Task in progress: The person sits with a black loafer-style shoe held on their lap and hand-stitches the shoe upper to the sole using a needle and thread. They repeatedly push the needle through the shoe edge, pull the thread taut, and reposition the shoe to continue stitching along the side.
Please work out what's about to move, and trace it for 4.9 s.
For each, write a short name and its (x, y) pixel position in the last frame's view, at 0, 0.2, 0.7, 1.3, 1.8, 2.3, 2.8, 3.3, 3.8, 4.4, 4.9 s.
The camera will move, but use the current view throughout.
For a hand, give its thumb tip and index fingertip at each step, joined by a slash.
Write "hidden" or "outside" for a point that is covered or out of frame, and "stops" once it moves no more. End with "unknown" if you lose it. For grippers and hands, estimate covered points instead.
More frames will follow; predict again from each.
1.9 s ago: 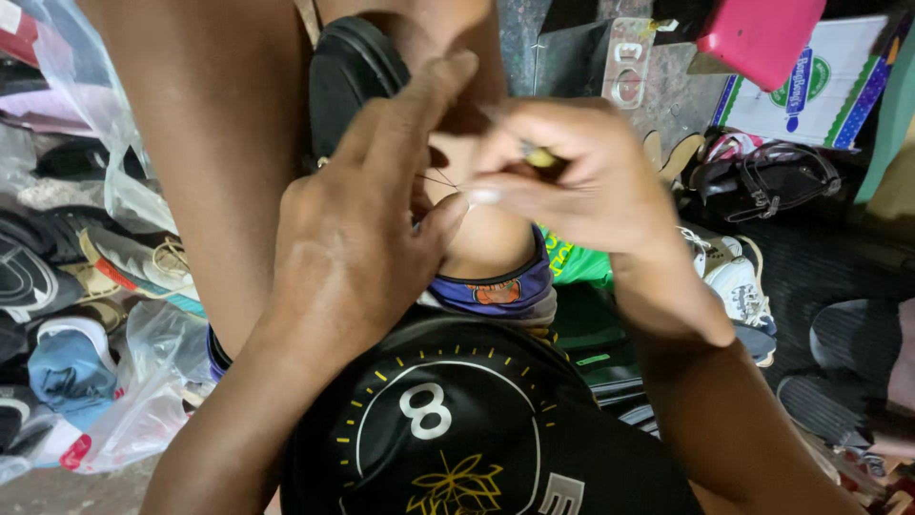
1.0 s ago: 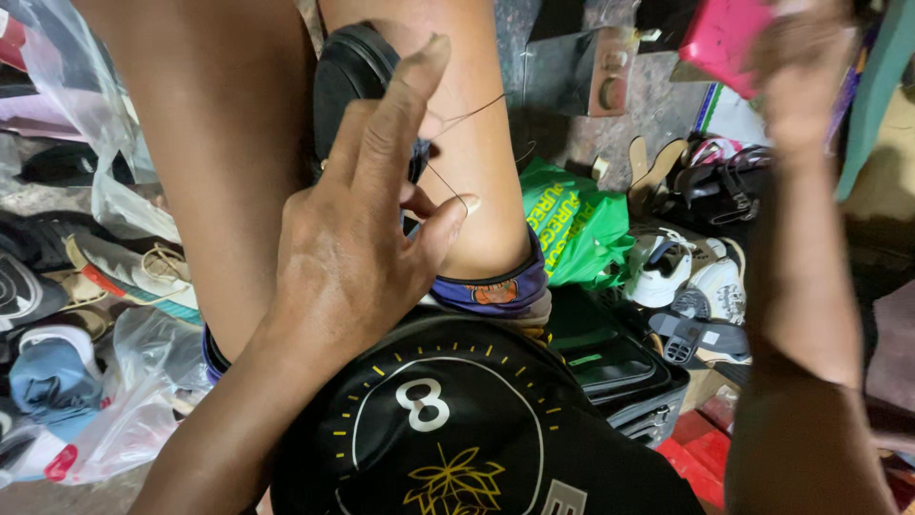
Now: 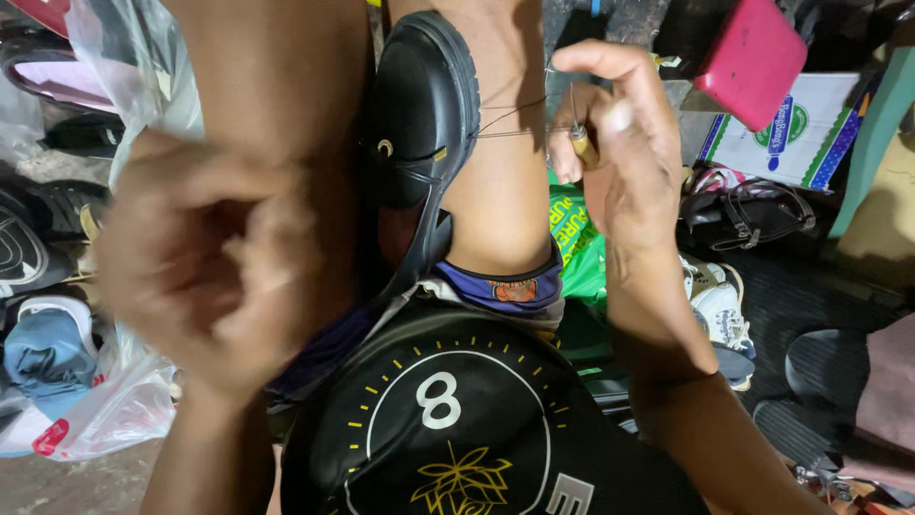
black loafer shoe: (417, 143) (417, 143) (405, 142) (408, 142) (402, 146) (414, 143) (407, 144) (389, 124) (407, 138) (417, 143) (414, 129)
stitching awl with yellow handle: (579, 136) (540, 138) (526, 134) (507, 137) (528, 160) (520, 156) (497, 133) (470, 107) (553, 108) (521, 135) (495, 133)
black stitching thread: (508, 122) (500, 132) (497, 131) (292, 249) (497, 119) (484, 135) (489, 130) (207, 193) (251, 220) (288, 195) (288, 195)
left hand: (317, 204)/(306, 165) (337, 245)/(331, 201) (388, 223)/(362, 192) (143, 277)/(151, 335) (373, 210)/(320, 164) (327, 224)/(315, 247) (368, 217)/(345, 230) (365, 232)/(335, 263) (386, 256)/(367, 240) (437, 235)/(423, 192) (445, 220)/(431, 172)
right hand: (589, 117)/(557, 68) (527, 156)/(529, 83) (454, 179)/(494, 74) (424, 168)/(472, 80) (474, 207)/(509, 65) (464, 181)/(501, 99) (533, 119)/(530, 139) (423, 79)/(448, 107) (584, 43)/(556, 61) (529, 147)/(518, 116) (502, 142)/(483, 116)

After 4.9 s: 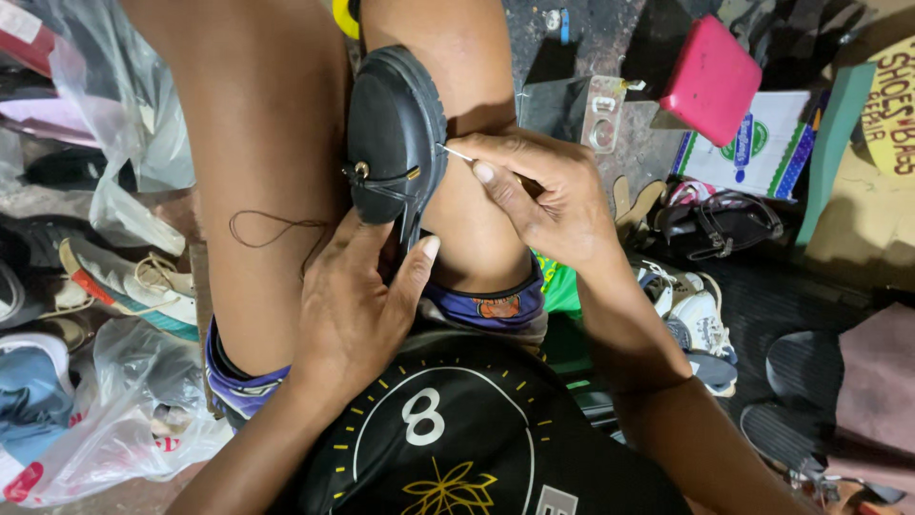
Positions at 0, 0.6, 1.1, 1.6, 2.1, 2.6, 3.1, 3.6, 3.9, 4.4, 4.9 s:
black loafer shoe: (395, 157) (392, 158) (378, 153) (425, 167) (476, 181) (484, 187) (476, 176) (456, 180) (444, 183) (433, 164) (423, 165)
stitching awl with yellow handle: (472, 159) (453, 143) (423, 138) (529, 149) (568, 164) (574, 174) (556, 174) (546, 194) (549, 191) (508, 175) (494, 177)
black stitching thread: (274, 226) (274, 226) (274, 226) (274, 226) (325, 237) (376, 248) hidden hidden hidden hidden hidden
left hand: (427, 242)/(412, 197) (419, 241)/(411, 210) (408, 231)/(405, 199) (98, 322)/(101, 308) (423, 259)/(393, 178) (356, 281)/(350, 283) (374, 248)/(396, 276) (416, 227)/(436, 227) (428, 226)/(444, 218) (427, 225)/(431, 246) (424, 231)/(427, 241)
right hand: (479, 167)/(460, 144) (492, 157)/(456, 138) (449, 141)/(446, 134) (500, 145)/(496, 139) (559, 166)/(560, 165) (567, 177)/(567, 172) (553, 180)/(551, 173) (536, 198)/(532, 185) (529, 193)/(522, 178) (515, 186)/(511, 170) (508, 187)/(510, 172)

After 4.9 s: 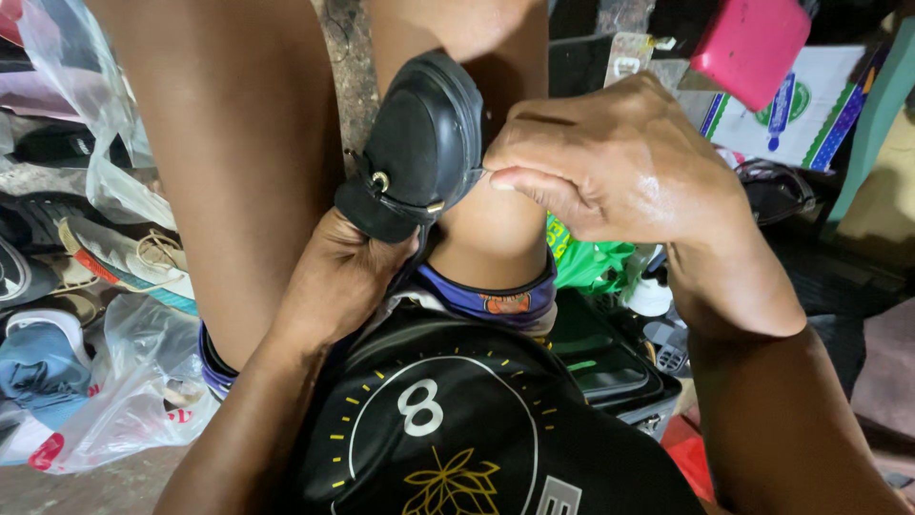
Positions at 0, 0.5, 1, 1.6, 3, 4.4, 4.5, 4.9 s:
black loafer shoe: (410, 154) (396, 157) (391, 147) (396, 148) (380, 116) stops
stitching awl with yellow handle: (489, 170) (473, 173) (462, 158) (513, 136) (522, 124) (539, 188) (540, 192) (591, 157)
black stitching thread: hidden hidden hidden (501, 128) (528, 184) (501, 152) (508, 157) (503, 152)
left hand: (416, 224)/(419, 236) (405, 216)/(420, 202) (408, 213)/(418, 203) (408, 205)/(416, 219) (448, 218)/(474, 100) (514, 230)/(466, 55) (510, 231)/(464, 63) (288, 265)/(290, 248)
right hand: (505, 181)/(507, 165) (503, 196)/(503, 175) (478, 174)/(502, 162) (475, 166)/(555, 142) (496, 177)/(514, 166) (704, 104)/(681, 84) (589, 156)/(584, 125) (574, 152)/(568, 80)

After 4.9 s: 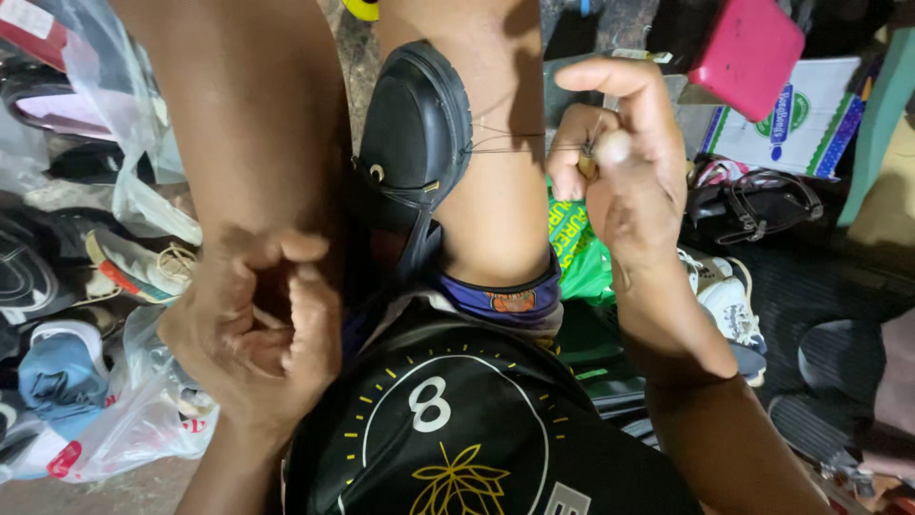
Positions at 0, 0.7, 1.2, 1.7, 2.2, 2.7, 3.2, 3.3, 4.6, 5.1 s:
black loafer shoe: (409, 160) (388, 163) (392, 158) (396, 160) (399, 158) (398, 160) (398, 160) (398, 160) (395, 153) (399, 145)
stitching awl with yellow handle: (589, 150) (510, 149) (494, 141) (532, 175) (518, 149) (581, 85) (429, 133) (431, 131) (476, 137) (472, 134)
black stitching thread: (508, 139) (474, 152) (290, 273) (480, 144) (471, 152) (466, 125) (196, 232) (194, 233) (251, 234) (251, 234)
left hand: (314, 252)/(316, 235) (356, 266)/(331, 309) (171, 323)/(172, 355) (361, 239)/(318, 202) (311, 234)/(289, 277) (295, 246)/(286, 240) (335, 251)/(303, 287) (329, 259)/(296, 300) (435, 294)/(419, 260) (438, 278)/(442, 231)
right hand: (573, 146)/(566, 83) (425, 166)/(456, 92) (421, 160)/(448, 86) (498, 228)/(494, 86) (467, 170)/(490, 145) (535, 88)/(542, 103) (353, 114)/(401, 135) (355, 112)/(405, 135) (490, 148)/(467, 122) (488, 143)/(458, 114)

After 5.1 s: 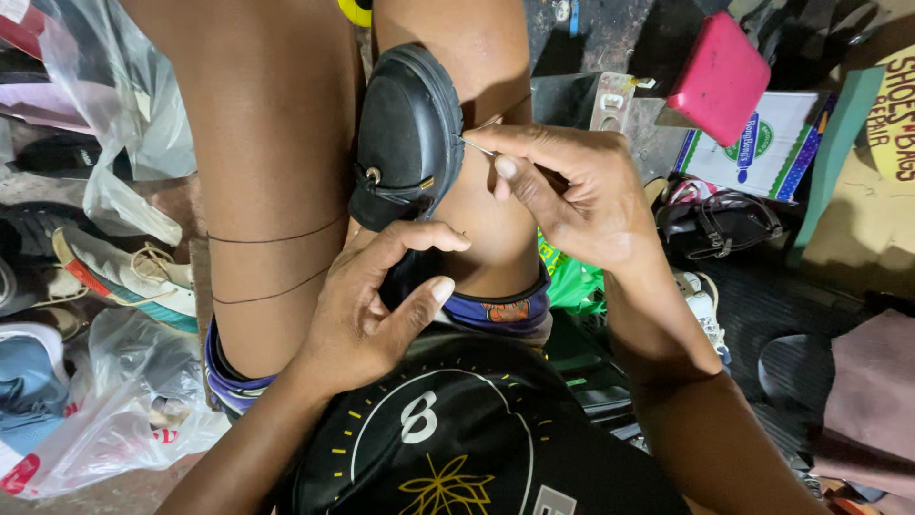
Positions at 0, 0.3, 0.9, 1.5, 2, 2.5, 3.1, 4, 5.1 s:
black loafer shoe: (405, 154) (406, 153) (404, 156) (402, 151) (395, 153) (429, 158) (427, 169) (440, 170) (416, 165)
stitching awl with yellow handle: (486, 150) (475, 139) (468, 136) (443, 121) (498, 135) (544, 146) (518, 159) (581, 171) (503, 168)
black stitching thread: (272, 240) (272, 240) (272, 240) (272, 240) (272, 240) (272, 240) (247, 259) hidden hidden
left hand: (446, 288)/(451, 242) (444, 281)/(455, 244) (421, 289)/(425, 239) (424, 276)/(426, 232) (426, 282)/(427, 239) (358, 262)/(346, 219) (247, 346)/(278, 350) (441, 231)/(450, 228) (419, 220)/(420, 232)
right hand: (500, 160)/(473, 131) (515, 156)/(479, 128) (517, 147)/(479, 130) (488, 133)/(461, 124) (452, 140)/(462, 119) (509, 152)/(516, 146) (528, 165)/(526, 161) (546, 178)/(543, 168) (511, 174)/(530, 170)

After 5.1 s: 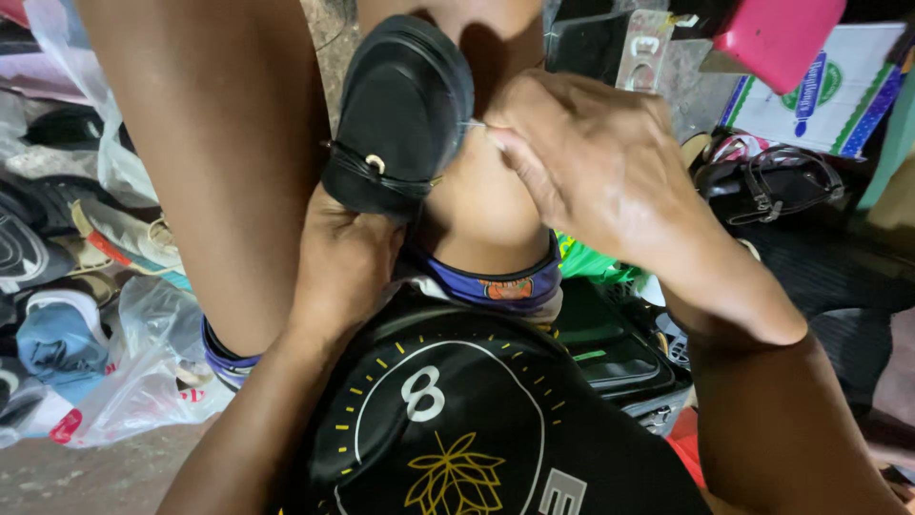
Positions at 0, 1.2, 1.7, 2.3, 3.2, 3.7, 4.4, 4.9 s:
black loafer shoe: (399, 126) (394, 125) (378, 81) (378, 81) (378, 81) (378, 81) (398, 120) (391, 121)
stitching awl with yellow handle: (486, 126) (622, 56) (616, 127) (610, 141) (911, 58) (511, 166) (536, 110) (499, 109)
black stitching thread: hidden (506, 81) (536, 105) (539, 159) (502, 116) (481, 139) (489, 100) (282, 249)
left hand: (403, 188)/(403, 202) (354, 241)/(344, 209) (519, 154)/(520, 115) (464, 186)/(476, 48) (510, 205)/(502, 24) (507, 188)/(473, 16) (357, 249)/(330, 203) (250, 292)/(251, 341)
right hand: (496, 134)/(517, 128) (598, 65)/(665, 69) (552, 135)/(633, 131) (546, 171)/(564, 166) (865, 32)/(901, 12) (526, 140)/(539, 62) (493, 131)/(513, 28) (399, 143)/(436, 25)

